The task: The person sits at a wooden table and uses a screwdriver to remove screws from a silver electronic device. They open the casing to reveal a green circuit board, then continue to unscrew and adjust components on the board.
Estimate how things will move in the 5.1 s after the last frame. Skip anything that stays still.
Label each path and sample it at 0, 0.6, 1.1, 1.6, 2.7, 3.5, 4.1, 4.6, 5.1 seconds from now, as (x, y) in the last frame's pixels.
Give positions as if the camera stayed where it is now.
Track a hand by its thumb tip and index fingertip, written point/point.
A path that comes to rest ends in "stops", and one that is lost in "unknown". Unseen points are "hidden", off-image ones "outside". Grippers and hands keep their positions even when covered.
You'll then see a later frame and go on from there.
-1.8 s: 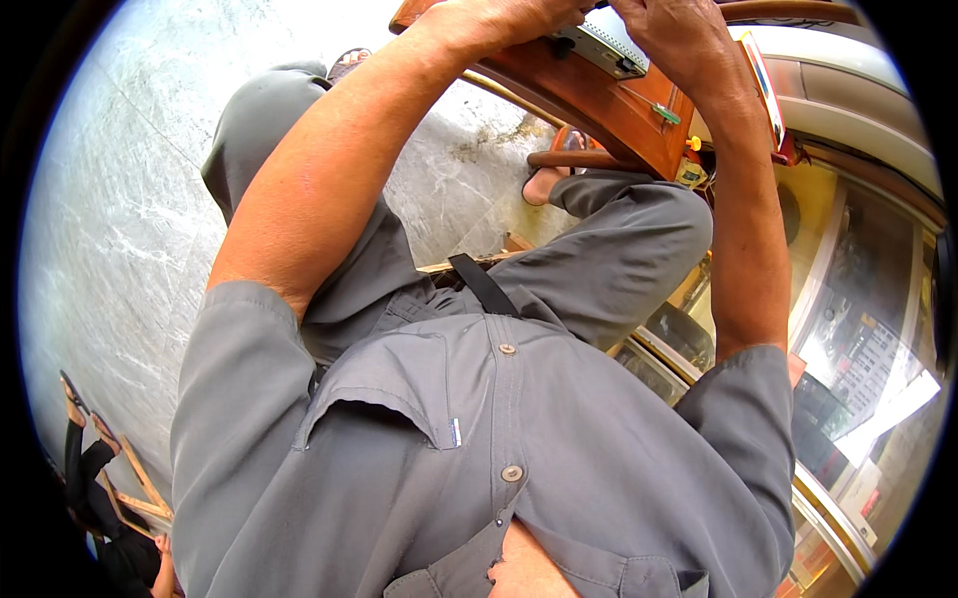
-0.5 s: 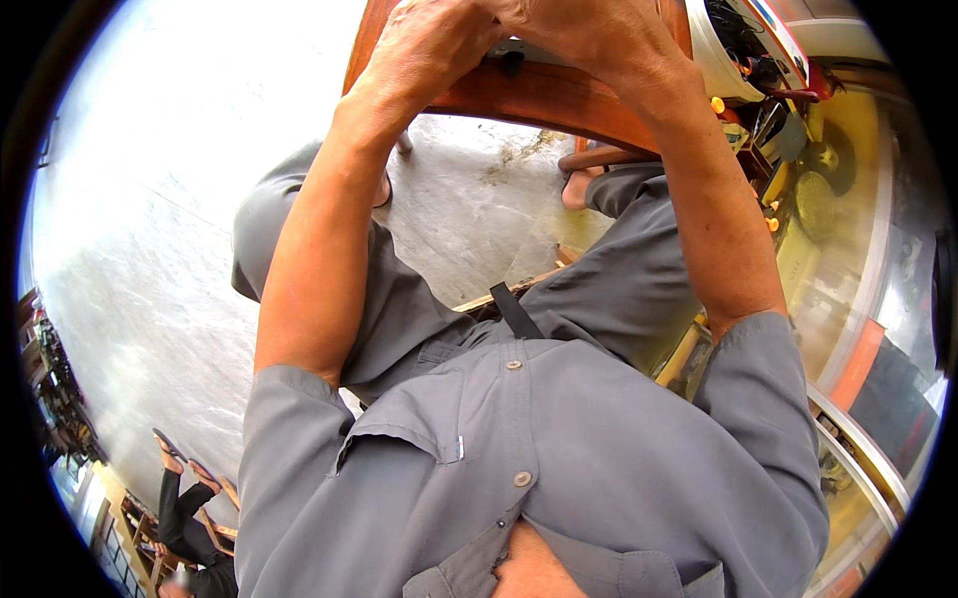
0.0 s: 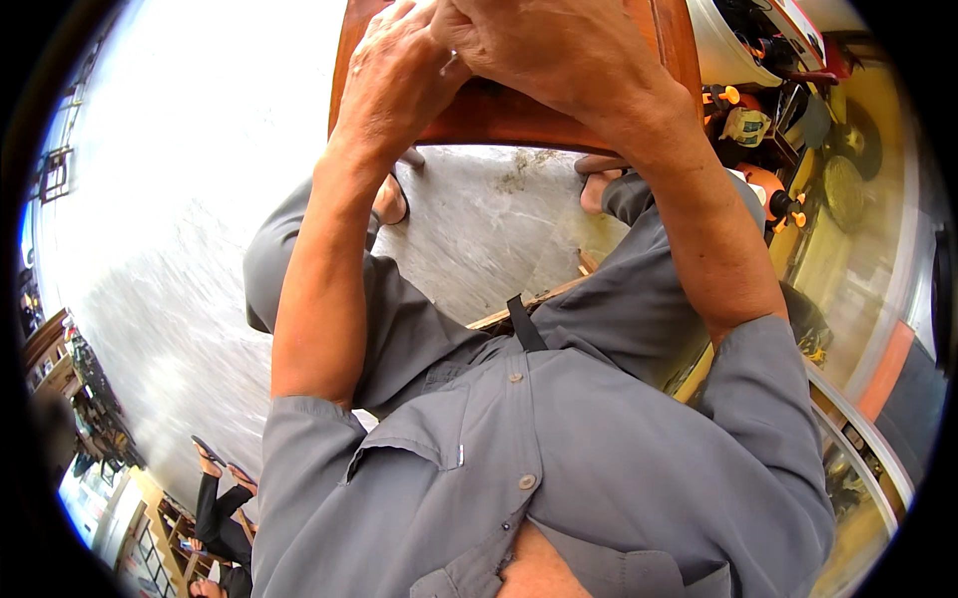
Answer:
silver metal electronic device: (463, 13) outside outside (507, 3) (504, 6) (495, 28) (495, 29) (498, 17) (498, 13)
small green-handled screwdriver: (652, 85) (652, 85) (652, 85) (652, 85) (652, 85) (619, 81) (653, 116) (531, 77) (479, 65)
thin black screwdriver: hidden hidden hidden outside (736, 20) (635, 37) stops
left hand: (463, 42)/(451, 20) (447, 52)/(443, 38) (461, 46)/(454, 30) (471, 22)/(454, 15) outside (447, 62)/outside (444, 76)/outside (448, 66)/outside (451, 64)/outside
right hand: outside outside (438, 5)/outside outside outside (632, 68)/(635, 45) (630, 68)/(625, 63) (522, 73)/(500, 53) (505, 63)/(493, 51)

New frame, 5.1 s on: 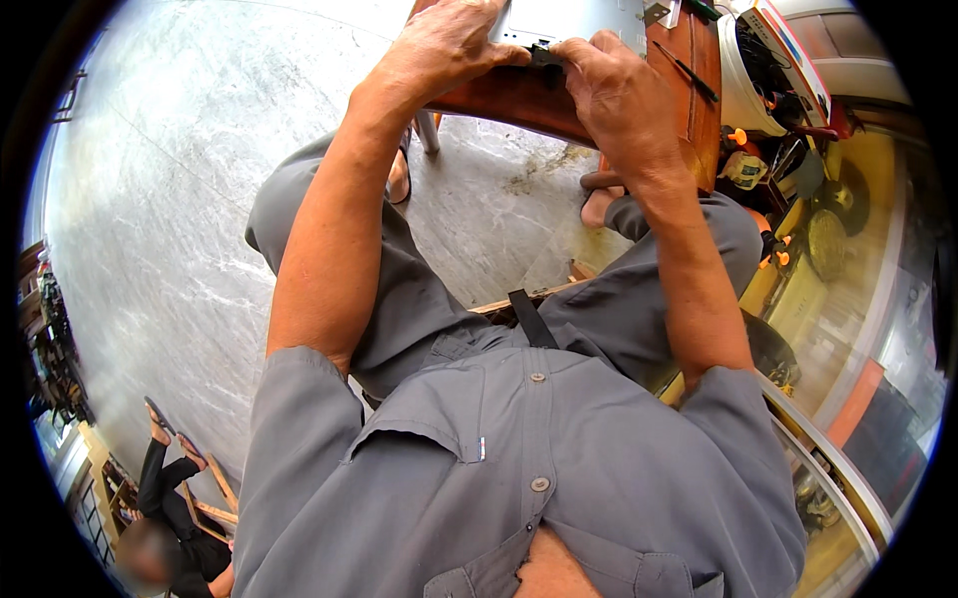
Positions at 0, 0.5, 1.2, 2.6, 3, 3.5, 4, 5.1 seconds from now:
silver metal electronic device: (569, 21) (574, 27) (591, 25) (571, 20) (570, 13) (570, 21) (567, 22) (573, 15)
small green-handled screwdriver: (560, 57) (549, 58) (575, 54) (662, 23) (657, 22) (661, 30) (664, 33) (671, 31)
left hand: (517, 53)/outside (523, 42)/outside (525, 34)/(515, 13) (522, 13)/outside (516, 8)/outside (498, 2)/(483, 5) (505, 2)/(487, 7) (553, 62)/(547, 35)
right hand: (570, 64)/(561, 51) (545, 61)/(544, 66) (569, 59)/(563, 69) (641, 27)/(648, 53) (639, 28)/(648, 55) (642, 41)/(649, 66) (637, 41)/(646, 65) (639, 37)/(635, 54)

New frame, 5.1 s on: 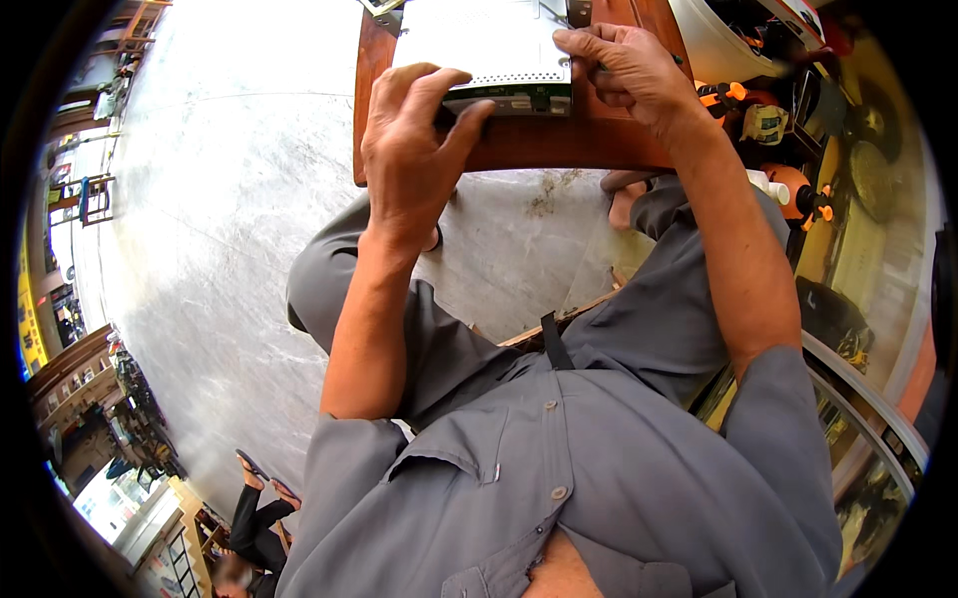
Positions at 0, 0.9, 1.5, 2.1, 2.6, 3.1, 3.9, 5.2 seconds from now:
silver metal electronic device: (484, 45) (494, 54) (484, 45) (479, 58) (478, 80) (450, 95) (451, 60) (444, 68)
small green-handled screwdriver: (563, 21) (637, 30) outside (591, 2) (600, 11) (594, 27) (587, 47) (587, 59)
left hand: (476, 103)/(458, 81) (431, 54)/(440, 30) (432, 59)/(444, 27) (432, 89)/(439, 60) (437, 116)/(448, 90) (404, 109)/(397, 88) (397, 104)/(409, 107) (393, 91)/(399, 100)
right hand: (558, 36)/(568, 52) outside/(600, 8) outside/(603, 4) outside/(603, 12) outside/(600, 13) (583, 16)/(584, 31) (597, 47)/(597, 47) (601, 65)/(595, 53)

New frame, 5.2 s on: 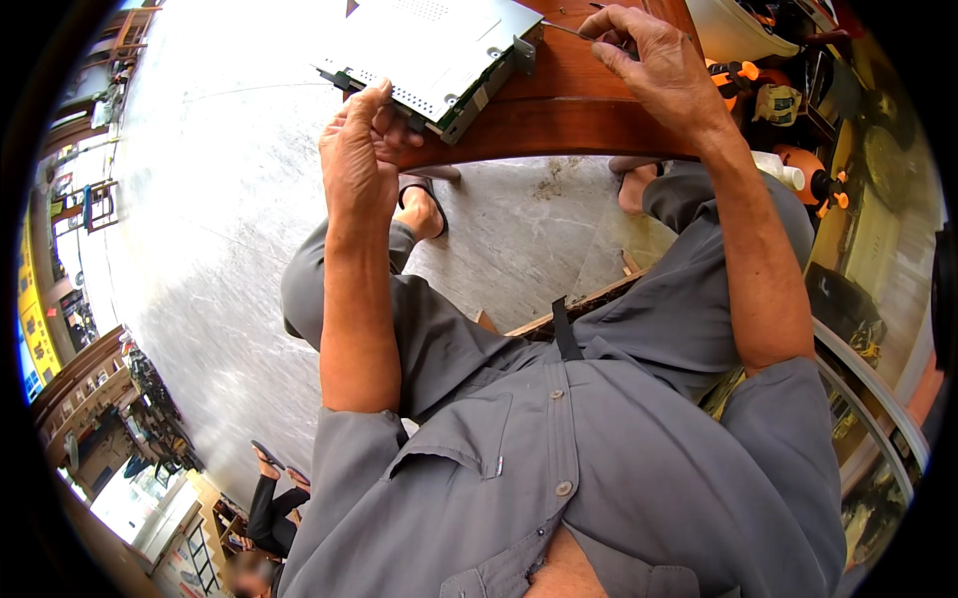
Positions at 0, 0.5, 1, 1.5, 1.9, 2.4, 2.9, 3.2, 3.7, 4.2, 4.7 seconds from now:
silver metal electronic device: (434, 54) (433, 57) (431, 60) (432, 63) (433, 67) (432, 70) (417, 83) (401, 84) (385, 110) (377, 115) (376, 108)
small green-handled screwdriver: (590, 37) (591, 43) (591, 47) (588, 53) (587, 57) (583, 63) (575, 49) (573, 38) (537, 46) (554, 50) (556, 45)
left hand: (381, 82)/(388, 90) (373, 85)/(384, 92) (371, 87)/(384, 93) (364, 87)/(379, 92) (361, 86)/(371, 106) (358, 87)/(364, 109) (332, 90)/(339, 116) (333, 82)/(339, 95) (302, 120)/(319, 117) (291, 128)/(317, 122) (289, 129)/(318, 117)
right hand: (606, 43)/(598, 30) (603, 50)/(598, 38) (596, 54)/(591, 41) (599, 59)/(594, 47) (593, 61)/(589, 48) (585, 66)/(576, 54) (585, 40)/(588, 54) (587, 33)/(588, 35) (547, 42)/(554, 44) (562, 49)/(565, 42) (568, 46)/(570, 36)

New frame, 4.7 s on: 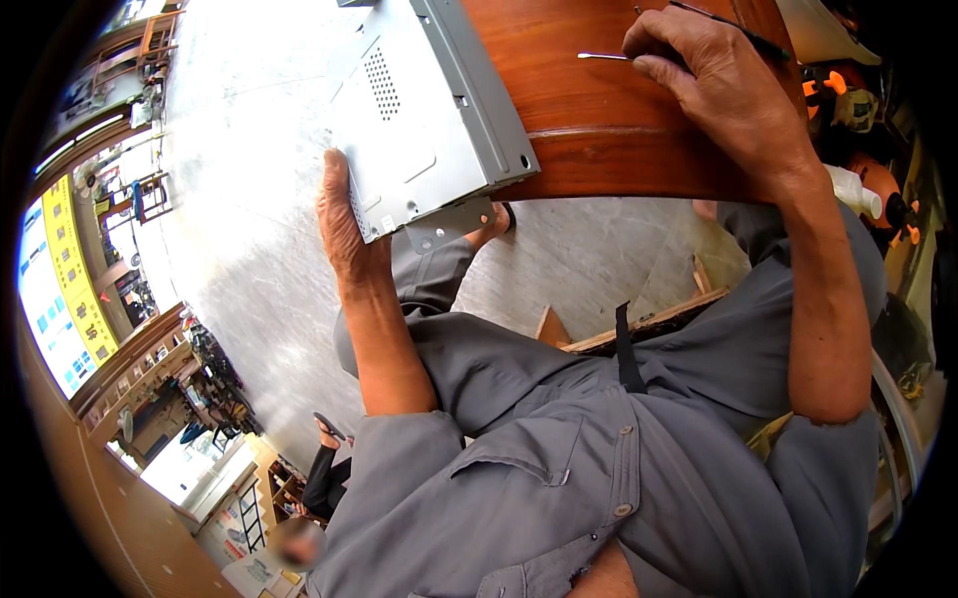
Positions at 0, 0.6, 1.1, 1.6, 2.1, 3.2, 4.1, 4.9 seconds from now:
silver metal electronic device: (424, 120) (450, 115) (450, 121) (467, 113) (470, 106) (480, 103) stops
small green-handled screwdriver: (630, 58) (612, 80) (608, 92) hidden hidden hidden hidden hidden
left hand: (327, 155)/(359, 133) (353, 135)/(377, 126) (354, 129)/(378, 130) (369, 132)/(393, 129) (394, 127)/(407, 147) (403, 152)/(412, 124) (430, 152)/(428, 118) (434, 154)/(431, 119)
right hand: (646, 61)/(647, 47) (628, 82)/(625, 69) (624, 93)/(626, 82) (656, 26)/(648, 12) (671, 2)/(686, 7) outside outside (643, 3)/outside

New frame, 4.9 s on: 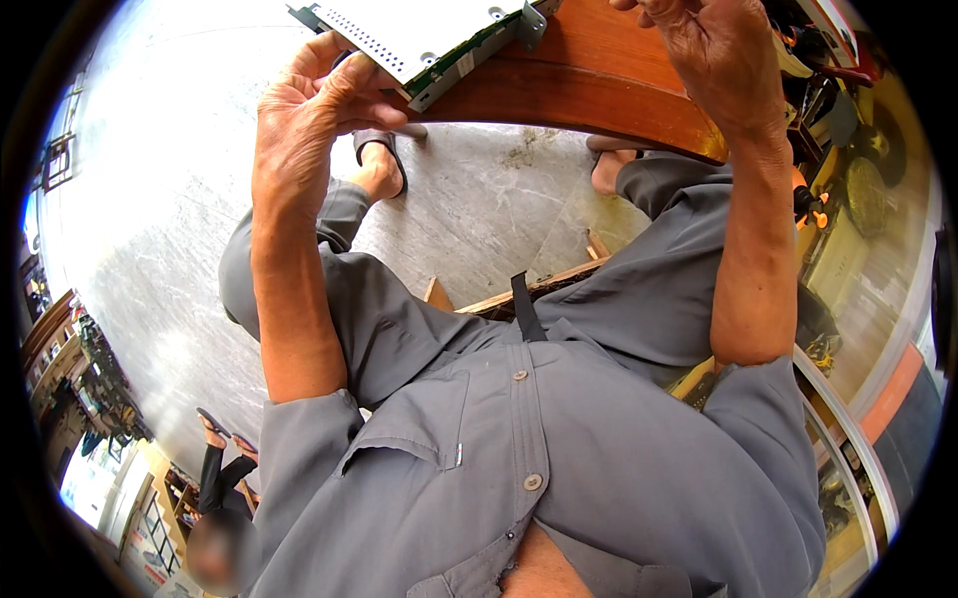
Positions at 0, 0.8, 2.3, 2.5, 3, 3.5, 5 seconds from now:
silver metal electronic device: (422, 30) (425, 25) (418, 17) (424, 13) outside outside outside
small green-handled screwdriver: hidden hidden hidden (635, 8) (598, 26) outside outside
left hand: (366, 63)/(366, 39) (371, 56)/(381, 37) (351, 34)/(376, 56) (358, 30)/(380, 49) (373, 26)/(402, 50) (380, 20)/(411, 44) (361, 30)/(362, 32)
right hand: outside outside outside outside (588, 35)/(574, 6) (585, 7)/outside (573, 1)/(579, 3)

